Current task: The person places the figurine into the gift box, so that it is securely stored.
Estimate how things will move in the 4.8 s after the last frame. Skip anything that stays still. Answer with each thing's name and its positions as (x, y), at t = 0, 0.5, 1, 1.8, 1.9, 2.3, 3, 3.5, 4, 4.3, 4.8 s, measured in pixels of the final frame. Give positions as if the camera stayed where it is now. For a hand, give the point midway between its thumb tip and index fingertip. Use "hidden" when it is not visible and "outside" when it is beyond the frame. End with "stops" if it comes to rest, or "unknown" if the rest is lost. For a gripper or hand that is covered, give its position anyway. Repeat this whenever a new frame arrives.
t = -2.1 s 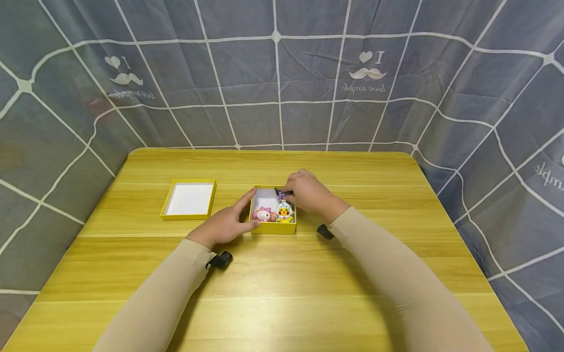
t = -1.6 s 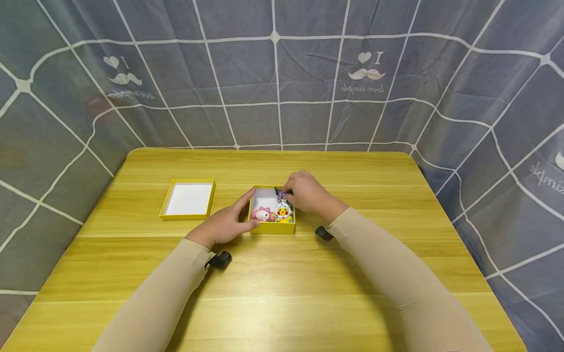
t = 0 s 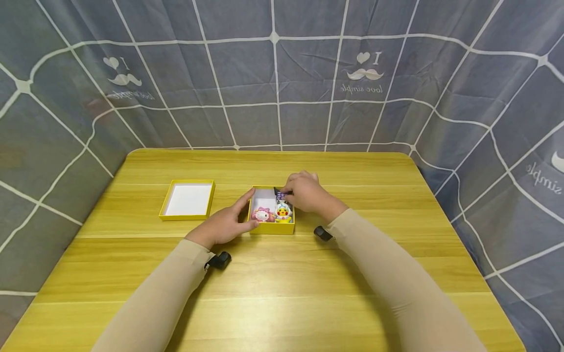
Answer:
right hand: (279, 196) (279, 196) (279, 196) (279, 196) (279, 196) (281, 194) (309, 185) (317, 189) (319, 192) (319, 194) (317, 198)

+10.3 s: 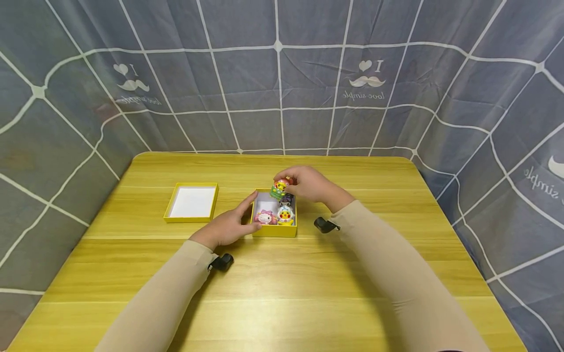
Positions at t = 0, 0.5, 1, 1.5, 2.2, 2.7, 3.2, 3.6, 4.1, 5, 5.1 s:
green and yellow figurine with pink hat: (280, 188) (271, 194) (268, 198) (267, 199) stops
right hand: (277, 185) (265, 190) (263, 193) (263, 194) (262, 195) (262, 195) (262, 196) stops

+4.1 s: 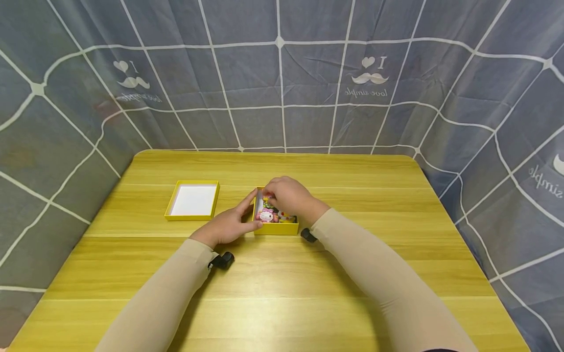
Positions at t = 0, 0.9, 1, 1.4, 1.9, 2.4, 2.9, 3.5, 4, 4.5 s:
right hand: (262, 198) (262, 199) (262, 198) (265, 197) (265, 197) (265, 196) (264, 197) (265, 197) (266, 196) (267, 188)

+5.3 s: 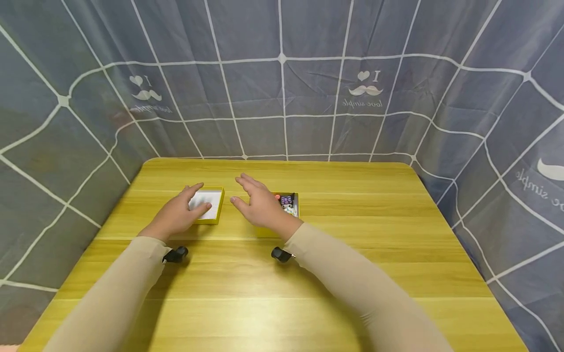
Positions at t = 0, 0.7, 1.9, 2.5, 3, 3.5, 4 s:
yellow box lid with white inside: (202, 206) (202, 206) (199, 206) (200, 206) (199, 206) (198, 203) (204, 195)
left hand: (205, 193) (179, 198) (180, 205) (181, 206) (181, 206) (180, 203) (185, 194)
right hand: (230, 188) (210, 197) (213, 204) unknown

